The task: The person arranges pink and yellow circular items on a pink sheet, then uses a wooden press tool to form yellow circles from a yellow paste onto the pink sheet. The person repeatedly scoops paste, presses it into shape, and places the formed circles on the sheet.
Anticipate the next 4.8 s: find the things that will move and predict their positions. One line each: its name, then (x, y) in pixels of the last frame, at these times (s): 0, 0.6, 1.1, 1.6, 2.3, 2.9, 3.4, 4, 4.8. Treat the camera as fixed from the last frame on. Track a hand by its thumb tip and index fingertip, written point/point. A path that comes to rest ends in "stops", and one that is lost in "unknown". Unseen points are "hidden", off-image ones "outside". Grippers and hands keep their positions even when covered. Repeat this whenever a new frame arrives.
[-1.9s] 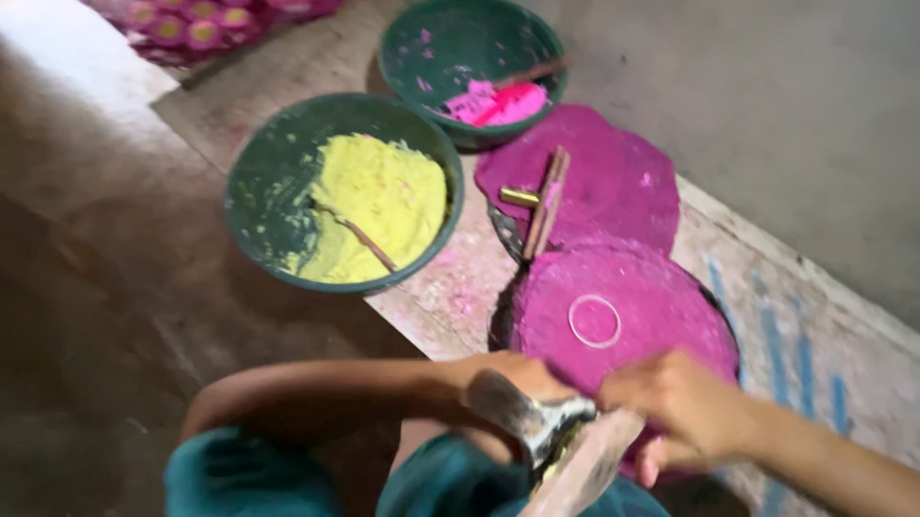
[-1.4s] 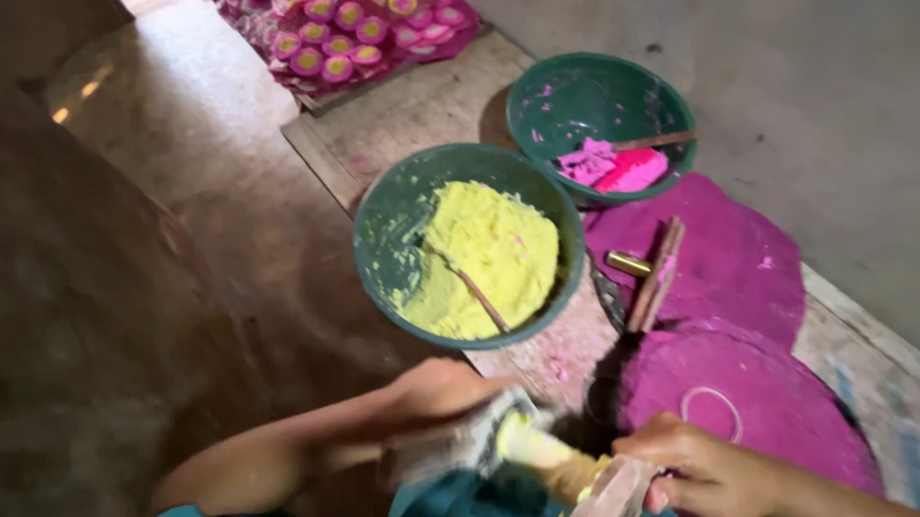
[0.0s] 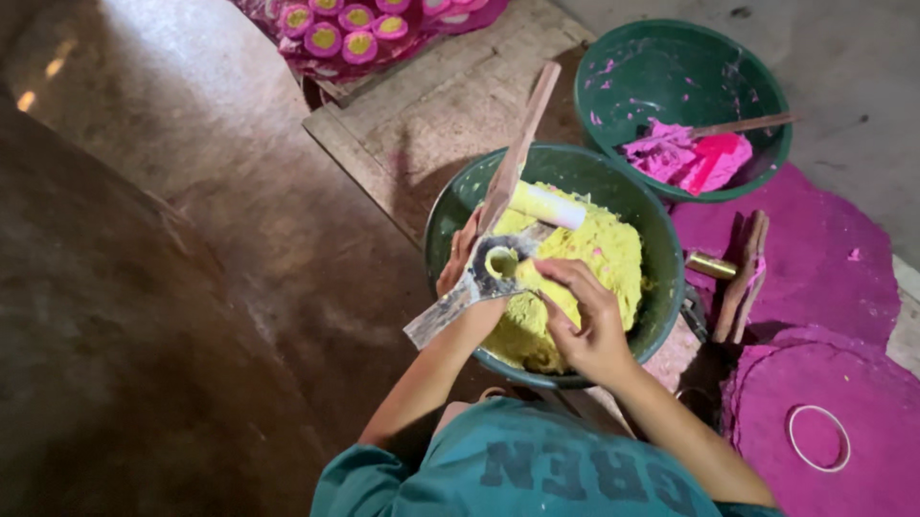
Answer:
wooden press half with brass barrel: (500, 264) (454, 259) (447, 259) (454, 257) (503, 301) (485, 262) (448, 215) (503, 224) (487, 230)
wooden press half with white plunger: (506, 190) (461, 184) (449, 185) (457, 186) (563, 258) (527, 210) (488, 146) (502, 116) (507, 134)
wooden spatula with yellow paste: (546, 299) (526, 278) (544, 316) (575, 378) (539, 309) (553, 290) (552, 250) (550, 217) (526, 256)
left hand: (517, 266)/(501, 222) (482, 251)/(468, 225) (476, 251)/(445, 212) (479, 250)/(454, 212) (518, 307)/(533, 261) (505, 271)/(501, 222) (492, 231)/(472, 175) (514, 232)/(497, 169) (498, 218)/(469, 148)
right hand: (554, 306)/(543, 269) (550, 297)/(556, 289) (612, 338)/(570, 308) (604, 375)/(573, 361) (590, 329)/(578, 305) (644, 318)/(630, 295) (655, 303)/(626, 264) (585, 278)/(585, 246) (572, 304)/(563, 278)

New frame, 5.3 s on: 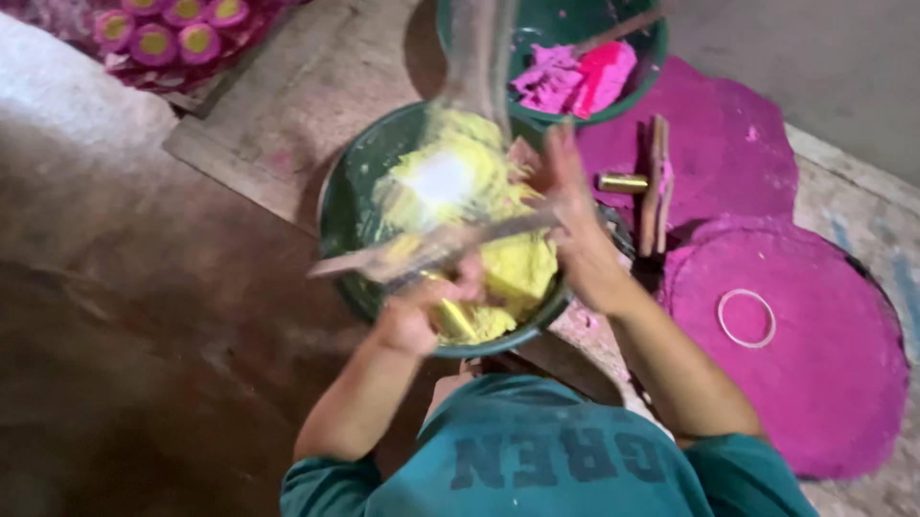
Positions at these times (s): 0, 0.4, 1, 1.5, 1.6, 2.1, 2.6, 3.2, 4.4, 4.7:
wooden press half with brass barrel: (438, 256) (661, 361) (839, 366) outside outside (864, 341) (808, 322) (792, 306) outside outside
wooden press half with white plunger: (471, 122) (888, 420) outside outside outside outside (844, 306) (828, 294) outside outside
wooden spatula with yellow paste: (451, 248) (443, 275) stops
thin white ring: (746, 317) (746, 317) (767, 321) (785, 325) (770, 329) (794, 317) stops
round tray with pink sheet: (783, 345) (783, 345) (783, 345) (783, 345) (783, 345) (783, 345) (783, 345) (783, 345) (795, 344) (818, 343)
left hand: (450, 290)/(467, 260) (686, 398)/(679, 359) (864, 401)/(866, 368) (748, 306)/(748, 292) (738, 315)/(738, 297) (795, 199)/(846, 216) (726, 205)/(749, 218) (729, 189)/(748, 206) (735, 247)/(745, 210) (702, 315)/(715, 278)
right hand: (537, 232)/(557, 149) (870, 437)/outside outside/(892, 395) outside outside outside/(886, 418) (883, 328)/(865, 397) (861, 325)/(834, 358) outside outside

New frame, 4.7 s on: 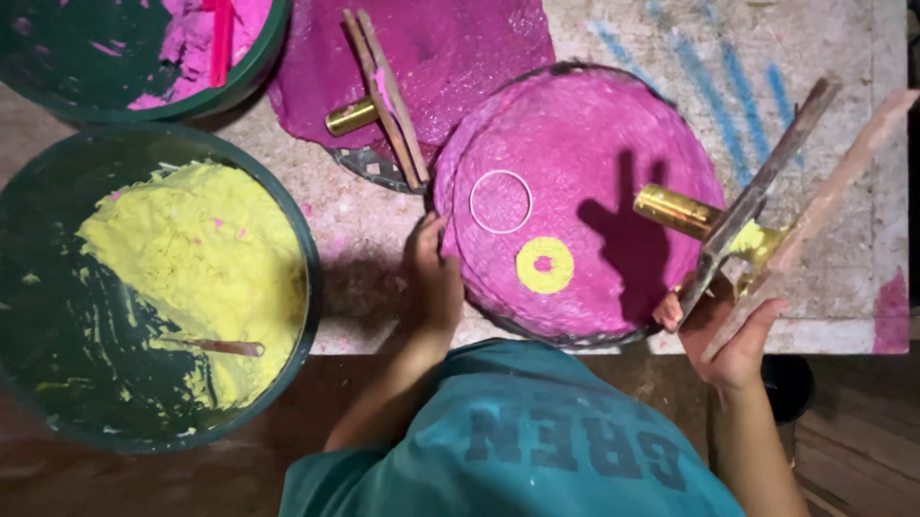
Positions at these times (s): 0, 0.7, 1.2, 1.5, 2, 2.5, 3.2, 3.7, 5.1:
wooden press half with brass barrel: (726, 233) (683, 225) (533, 241) (517, 246) (495, 225) (570, 218) (698, 237) (575, 486) outside
wooden press half with white plunger: (793, 244) (742, 237) (561, 207) (538, 216) (522, 203) (607, 203) (746, 224) (644, 516) outside
thin white ring: (500, 201) (518, 223) (502, 240) (502, 240) (502, 240) (502, 240) (549, 178) (499, 145) (499, 145)
left hand: (449, 255)/(440, 213) (522, 259)/(523, 236) (401, 132)/(450, 153) (394, 146)/(433, 165) (384, 129)/(419, 154) (460, 157)/(500, 148) (587, 258)/(601, 139) outside/(598, 489) outside
right hand: (792, 299)/(692, 290) (764, 293)/(670, 267) (601, 223)/(615, 269) (569, 231)/(576, 258) (552, 222)/(563, 217) (655, 223)/(648, 239) (725, 311)/(683, 315) outside/(666, 420) (124, 345)/(99, 334)

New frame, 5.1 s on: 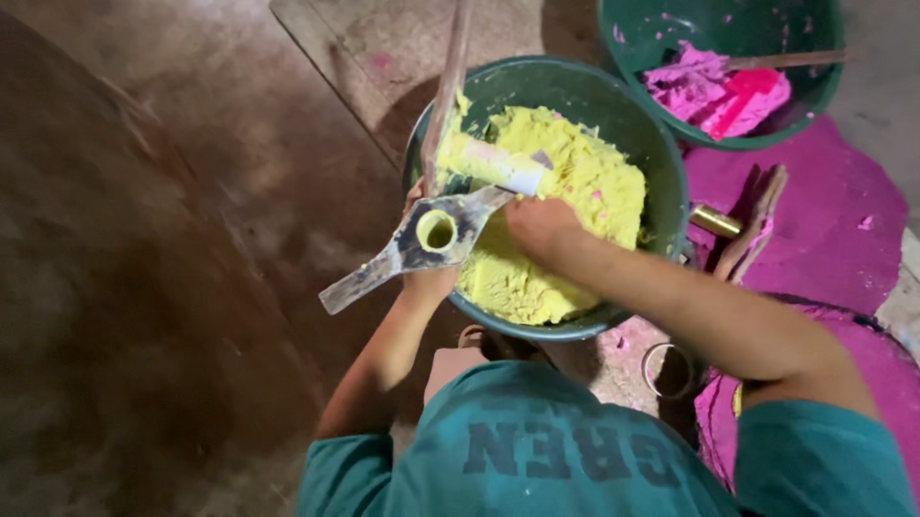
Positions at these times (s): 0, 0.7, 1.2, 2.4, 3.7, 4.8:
wooden press half with brass barrel: (436, 230) (433, 217) (556, 259) (549, 270) (474, 208) (713, 426)
wooden press half with white plunger: (443, 144) (440, 128) (633, 200) (635, 218) (575, 152) outside
wooden spatula with yellow paste: hidden (557, 294) (614, 255) (575, 280) (686, 148) (519, 240)
left hand: (472, 220)/(456, 200) (476, 206)/(456, 184) (587, 274)/(585, 222) (568, 277)/(592, 223) (494, 250)/(508, 219) (720, 456)/(732, 437)
right hand: (527, 238)/(522, 216) (593, 307)/(563, 289) (693, 281)/(665, 258) (641, 324)/(640, 306) (762, 218)/(761, 168) outside

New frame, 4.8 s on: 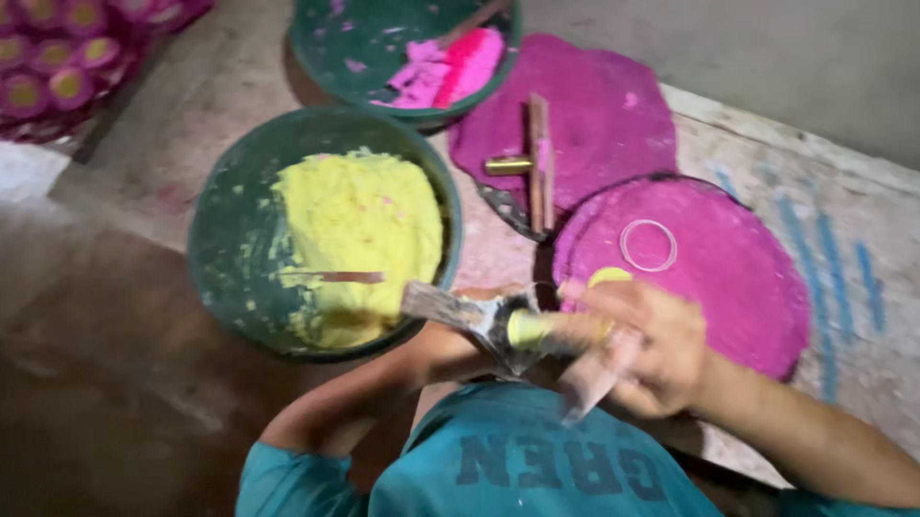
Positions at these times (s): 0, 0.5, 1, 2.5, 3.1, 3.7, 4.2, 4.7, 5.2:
wooden press half with brass barrel: (515, 330) (654, 335) (785, 322) (693, 295) (669, 277) (657, 268) (797, 270) (850, 300) (832, 307)
wooden press half with white plunger: (601, 366) (734, 347) (862, 360) (762, 284) (713, 263) (697, 259) (875, 281) outside (901, 340)
thin white ring: (648, 244) (648, 244) (648, 244) (648, 244) (648, 244) (648, 244) (648, 244) (671, 234) (642, 240)
round tray with pink sheet: (680, 284) (680, 284) (655, 295) (707, 251) stops
left hand: (531, 350)/(533, 329) (678, 369)/(694, 347) (578, 222)/(583, 198) (654, 185)/(687, 179) (608, 179)/(633, 182) (614, 166)/(630, 172) (658, 273)/(668, 207) (653, 275)/(664, 195) (597, 253)/(615, 224)
right hand: (600, 363)/(587, 334) (780, 426)/(701, 362) (775, 417)/(761, 357) (800, 334)/(741, 365) (747, 293)/(728, 345) (724, 292)/(696, 326) (916, 322)/(820, 319) outside/(841, 326) (910, 384)/(798, 337)

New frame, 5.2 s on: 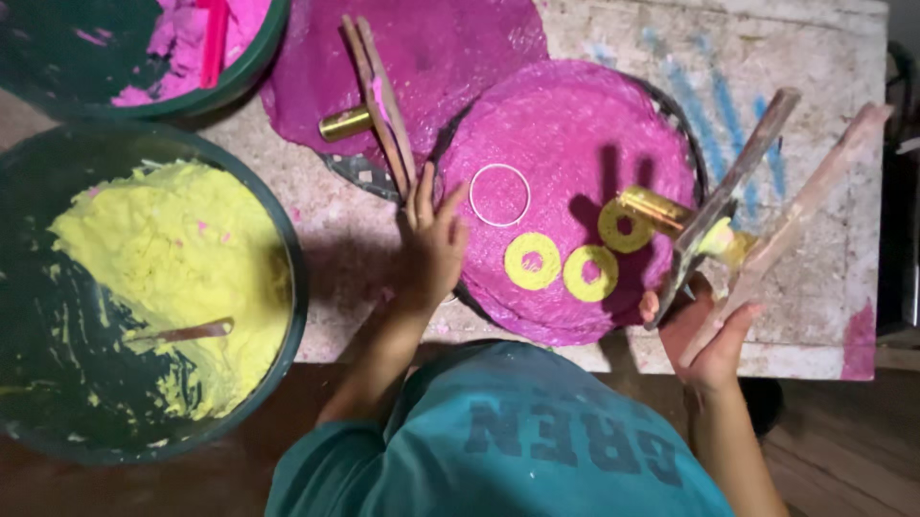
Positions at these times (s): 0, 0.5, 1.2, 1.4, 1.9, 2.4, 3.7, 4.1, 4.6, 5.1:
wooden press half with brass barrel: (697, 230) (667, 232) (528, 264) (522, 233) (504, 229) (482, 227) (684, 233) (688, 219) (687, 219) (605, 222)
wooden press half with white plunger: (762, 256) (733, 250) (577, 244) (559, 200) (528, 203) (505, 201) (729, 237) (734, 227) (732, 227) (649, 217)
thin white ring: (499, 194) (477, 216) (485, 237) (485, 237) (485, 237) (485, 237) (494, 221) (507, 154) (507, 189) (507, 189)
round tray with pink sheet: (568, 201) (562, 201) (562, 201) (562, 201) (562, 201) (562, 201) (562, 201) (562, 201) (580, 186) (579, 192)
left hand: (457, 221)/(462, 186) (457, 212)/(464, 189) (422, 138)/(510, 123) (400, 117)/(447, 136) (397, 137)/(425, 152) (370, 122)/(409, 142) (494, 257)/(499, 178) (501, 194)/(491, 108) (477, 210)/(473, 178) (506, 203)/(492, 148)
right hand: (767, 311)/(672, 262) (741, 309)/(659, 260) (612, 265)/(579, 293) (601, 217)/(593, 267) (561, 216)/(573, 236) (535, 218)/(545, 243) (741, 297)/(671, 269) (738, 292)/(663, 271) (742, 286)/(667, 275) (676, 263)/(618, 280)

